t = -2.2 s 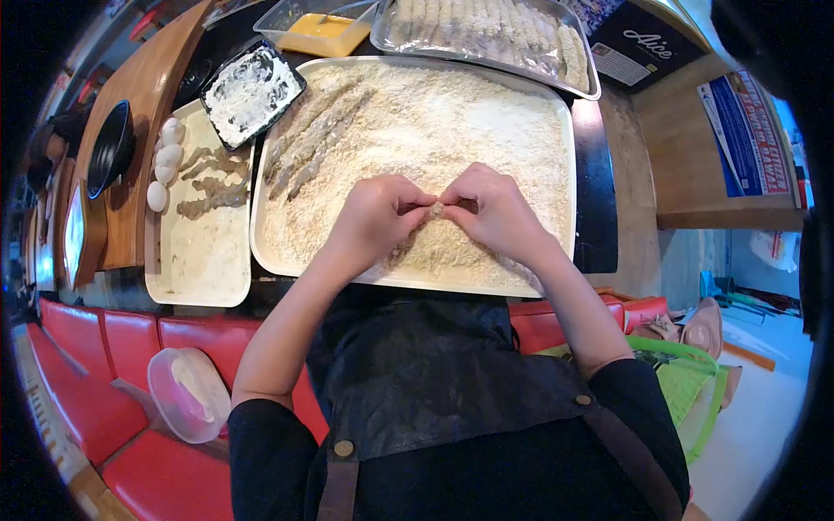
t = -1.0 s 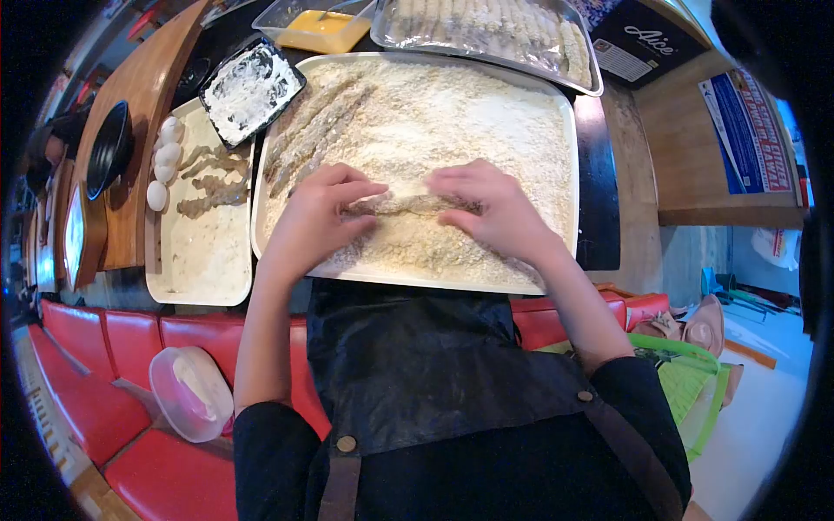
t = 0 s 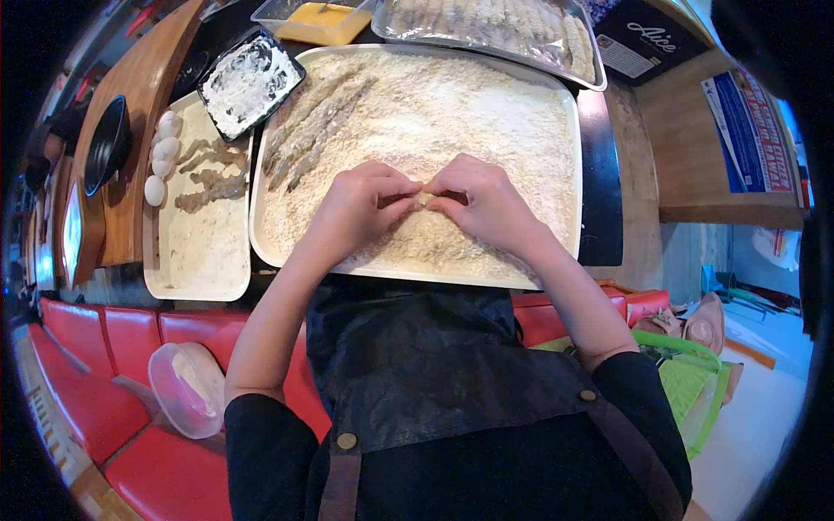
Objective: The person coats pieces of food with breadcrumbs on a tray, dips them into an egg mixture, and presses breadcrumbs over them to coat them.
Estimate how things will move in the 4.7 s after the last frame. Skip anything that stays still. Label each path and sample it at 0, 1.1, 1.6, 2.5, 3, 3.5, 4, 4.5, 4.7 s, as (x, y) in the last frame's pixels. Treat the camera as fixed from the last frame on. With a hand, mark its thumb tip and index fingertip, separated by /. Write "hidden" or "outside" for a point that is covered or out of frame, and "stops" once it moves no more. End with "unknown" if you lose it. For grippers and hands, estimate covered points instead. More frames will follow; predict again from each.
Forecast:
long breaded shrimp: (422, 199) (420, 198) (438, 199) (452, 194) (453, 194) (444, 196) (433, 197) (404, 201) (404, 201)
left hand: (409, 206)/(418, 186) (399, 210)/(407, 187) (434, 206)/(444, 187) (444, 196)/(448, 179) (443, 197)/(452, 181) (433, 201)/(443, 185) (427, 209)/(431, 196) (278, 145)/(271, 121) (295, 153)/(280, 131)
right hand: (434, 206)/(435, 195) (441, 208)/(437, 187) (455, 209)/(456, 194) (480, 202)/(476, 182) (473, 199)/(468, 178) (457, 201)/(460, 191) (446, 204)/(450, 197) (511, 132)/(511, 113) (503, 142)/(501, 133)

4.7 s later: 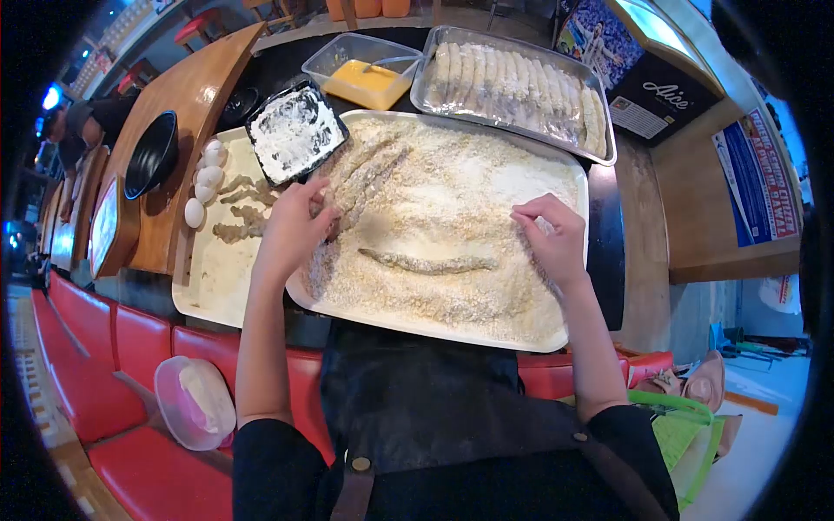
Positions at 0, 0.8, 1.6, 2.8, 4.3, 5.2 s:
bunch of coated shrimp: (358, 169) (358, 169) (358, 175) (365, 172) (453, 232) (448, 243)
left hand: (335, 209)/(322, 186) (356, 220)/(332, 187) (339, 209)/(324, 205) (330, 185)/(321, 177) (402, 219)/(400, 213) (377, 261)/(383, 235)
right hand: (518, 218)/(517, 211) (526, 214)/(528, 209) (527, 212)/(527, 207) (534, 208)/(532, 197) (550, 198)/(547, 185) (550, 198)/(549, 185)

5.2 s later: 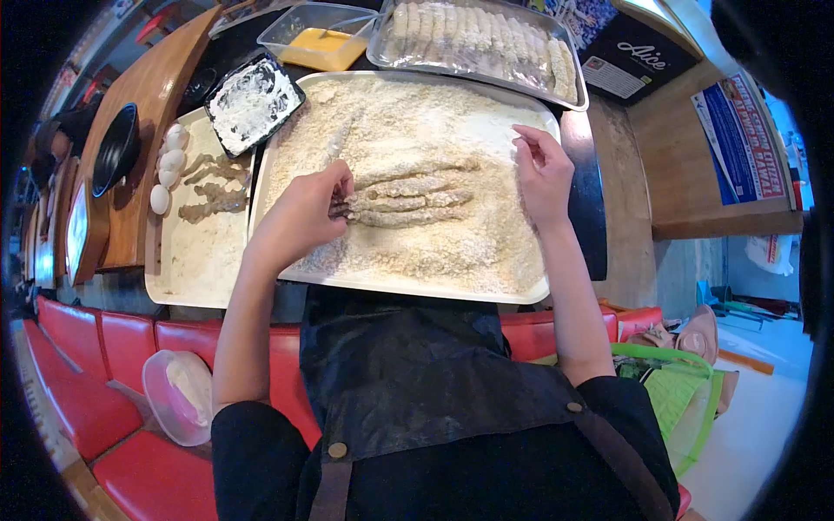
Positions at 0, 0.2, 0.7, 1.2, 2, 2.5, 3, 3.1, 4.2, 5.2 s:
bunch of coated shrimp: (409, 190) (409, 188) (409, 190) (410, 191) (412, 191) (407, 192) (404, 193) (402, 194) (406, 191) (397, 40)
left hand: (339, 219)/(342, 191) (342, 216)/(346, 185) (344, 193)/(339, 187) (341, 186)/(336, 177) (355, 190)/(344, 201) (348, 184)/(343, 196) (331, 183)/(330, 195) (331, 186)/(331, 195) (345, 189)/(340, 178) outside

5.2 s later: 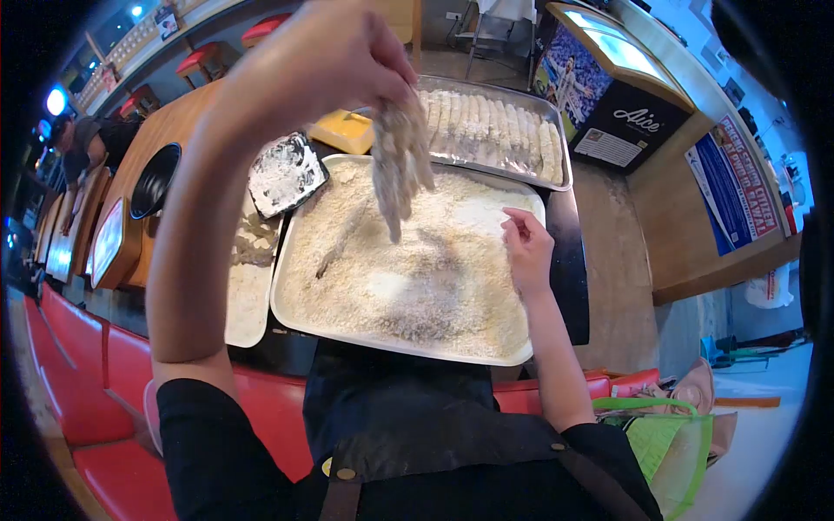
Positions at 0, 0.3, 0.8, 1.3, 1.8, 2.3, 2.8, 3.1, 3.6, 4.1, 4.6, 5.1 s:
bunch of coated shrimp: (399, 156) (351, 75) (350, 84) (356, 96) (344, 123) (338, 118) (321, 96) (355, 132) (343, 116) (340, 93) (339, 126) (326, 106)
left hand: (396, 95)/(402, 82) (341, 23)/(341, 16) (339, 46)/(342, 40) (350, 59)/(351, 54) (315, 112)/(319, 108) (320, 94)/(322, 91) (325, 75)/(329, 68) (364, 129)/(366, 123) (337, 91)/(338, 87) (322, 58)/(328, 52) (319, 116)/(323, 113) (331, 90)/(336, 85)

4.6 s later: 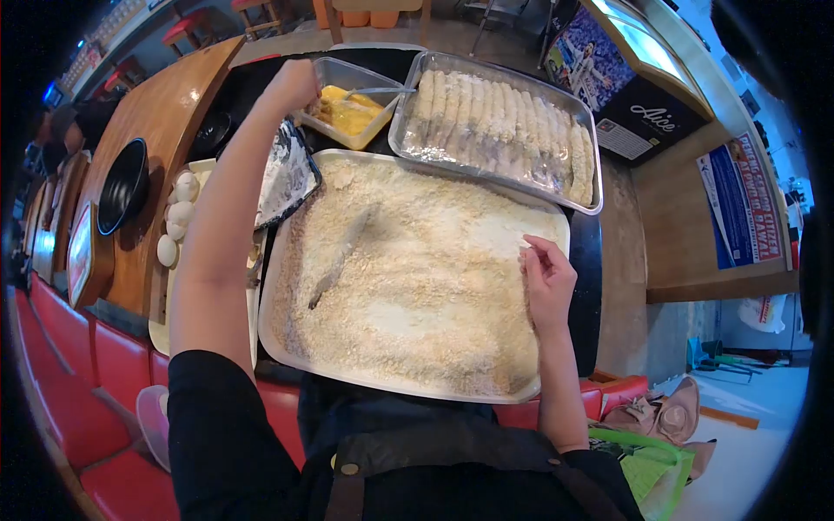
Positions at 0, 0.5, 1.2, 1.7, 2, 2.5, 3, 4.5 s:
bunch of coated shrimp: (334, 109) (318, 91) (348, 108) (342, 84) (327, 100) (327, 85) (358, 103) (335, 96)
left hand: (310, 97)/(315, 93) (325, 70)/(332, 63) (344, 83)/(349, 74) (317, 28)/(324, 24) (313, 70)/(315, 66) (314, 35)/(317, 30) (361, 55)/(359, 51) (327, 49)/(327, 45)
right hand: (526, 251)/(525, 240) (527, 251)/(525, 240) (527, 252)/(524, 240) (527, 252)/(524, 239) (525, 253)/(524, 240) (525, 253)/(523, 240) (527, 251)/(523, 238) (391, 147)/(388, 130)

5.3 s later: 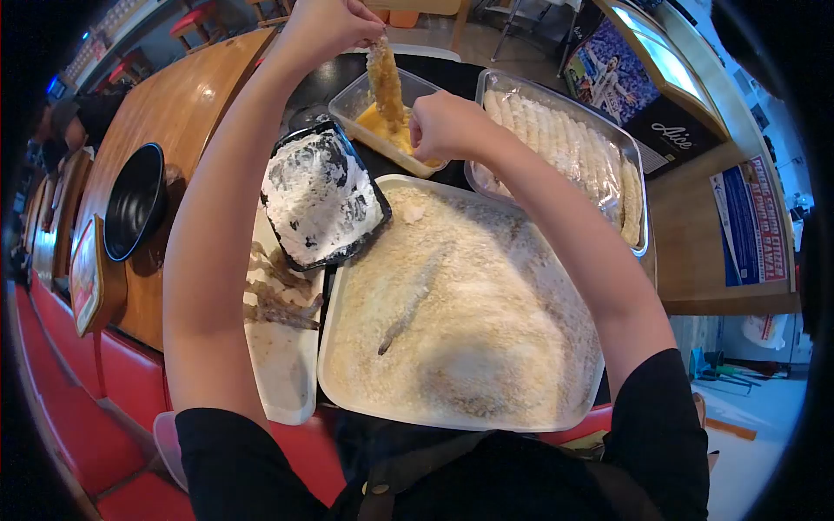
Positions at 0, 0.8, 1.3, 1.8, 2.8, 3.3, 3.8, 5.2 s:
bunch of coated shrimp: (384, 82) (401, 98) (422, 93) (423, 82) (420, 93) (421, 98) (556, 236) (518, 339)
single egg-coated shrimp: hidden (459, 128) (469, 113) (477, 116) (471, 122) (460, 121) (586, 239) (546, 324)
left hand: (371, 30)/(367, 28) (391, 46)/(387, 41) (411, 30)/(405, 26) (409, 6)/(404, 4) (409, 14)/(399, 8) (407, 18)/(400, 15) (625, 41)/(604, 11) (438, 381)/(460, 359)
right hand: (426, 152)/(425, 142) (480, 96)/(491, 94) (489, 81)/(504, 78) (507, 69)/(507, 60) (502, 62)/(504, 50) (481, 57)/(489, 50) (711, 196)/(708, 176) (560, 342)/(565, 325)

